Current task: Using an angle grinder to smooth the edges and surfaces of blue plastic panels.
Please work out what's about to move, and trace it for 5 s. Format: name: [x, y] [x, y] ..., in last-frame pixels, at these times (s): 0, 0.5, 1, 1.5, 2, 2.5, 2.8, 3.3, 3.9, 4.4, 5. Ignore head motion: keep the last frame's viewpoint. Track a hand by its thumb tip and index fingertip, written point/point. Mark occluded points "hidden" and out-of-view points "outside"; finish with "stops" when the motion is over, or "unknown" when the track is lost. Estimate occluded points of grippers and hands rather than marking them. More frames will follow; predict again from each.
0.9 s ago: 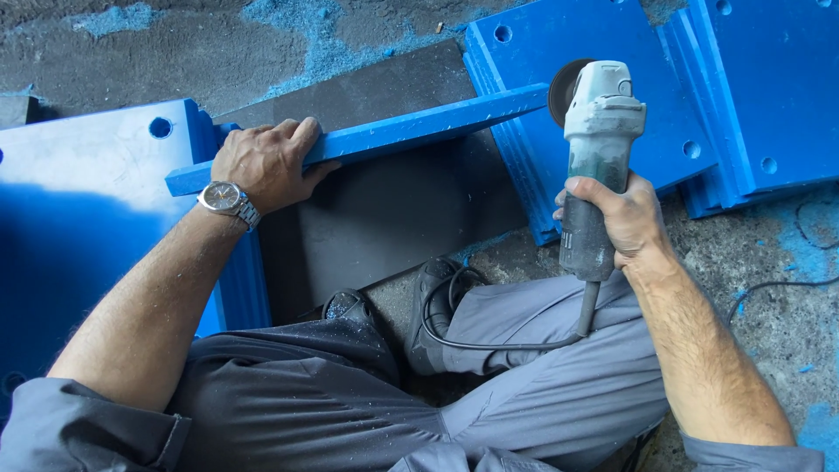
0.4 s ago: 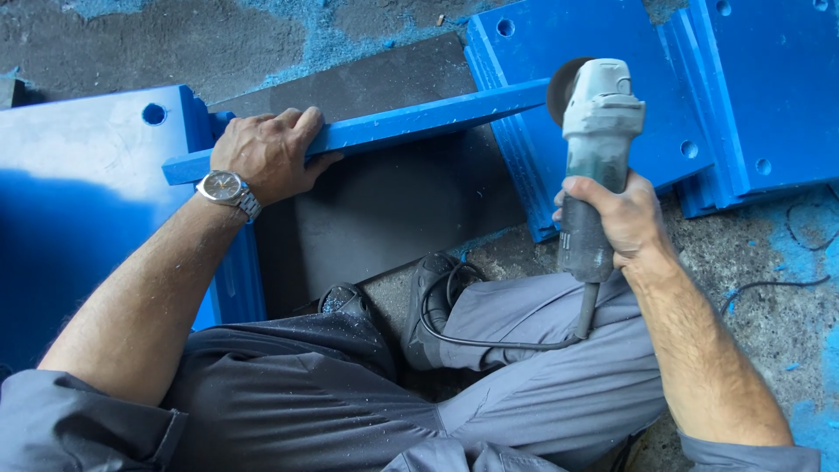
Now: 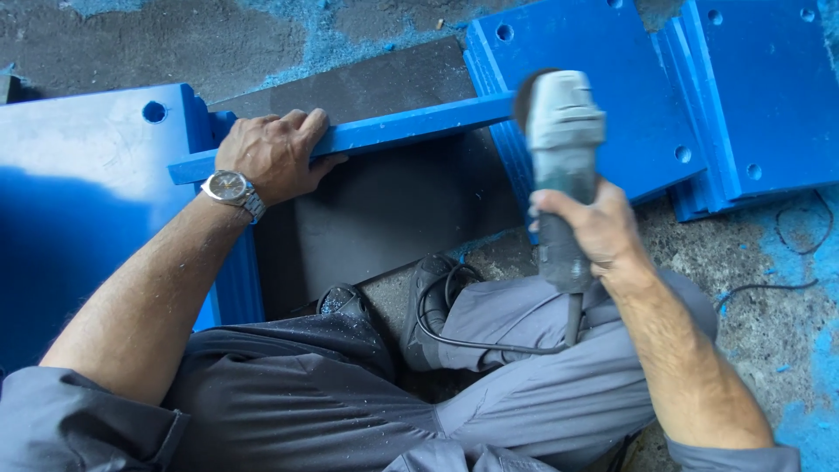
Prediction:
gray corded angle grinder: [564, 174] [537, 176] [446, 196] [460, 191] [511, 174] [427, 188] [383, 197] [386, 198] [407, 196] [292, 207] [281, 212]
blue plastic panel: [376, 134] [376, 128] [370, 128] [378, 131] [375, 131] [391, 123] [398, 115] [391, 111] [392, 110] [394, 114] [398, 114]
left hand: [335, 161]/[313, 124] [336, 159]/[311, 125] [336, 156]/[304, 124] [335, 157]/[311, 121] [313, 163]/[279, 128] [256, 168]/[224, 135] [251, 163]/[231, 139] [250, 155]/[226, 129] [253, 154]/[232, 128] [244, 163]/[224, 130] [247, 163]/[227, 130]
right hand: [533, 204]/[541, 189] [509, 211]/[521, 191] [427, 229]/[444, 206] [434, 217]/[452, 195] [483, 191]/[493, 186] [397, 214]/[414, 197] [351, 227]/[373, 202] [357, 220]/[380, 200] [378, 221]/[397, 202] [265, 244]/[294, 214] [252, 251]/[284, 214]

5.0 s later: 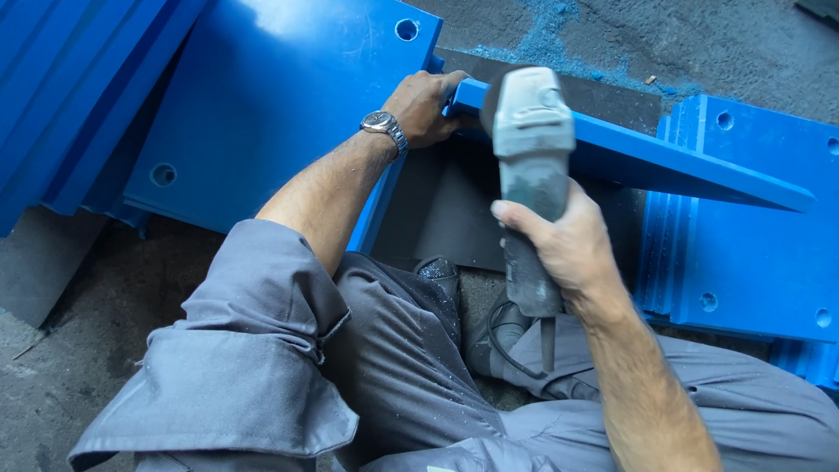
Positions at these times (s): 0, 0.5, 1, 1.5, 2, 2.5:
gray corded angle grinder: [532, 187] [515, 183] [497, 184] [725, 282] [653, 239] [835, 301]
blue plastic panel: [625, 153] [628, 152] [624, 161] [613, 158] [584, 156] [583, 154]
left hand: [458, 120]/[464, 84] [460, 118]/[463, 83] [458, 127]/[463, 102] [463, 130]/[463, 103] [462, 129]/[466, 97] [454, 133]/[458, 99]
right hand: [497, 208]/[518, 189] [482, 206]/[504, 187] [474, 193]/[476, 193] [731, 277]/[688, 270] [656, 242]/[631, 234] outside/[787, 285]

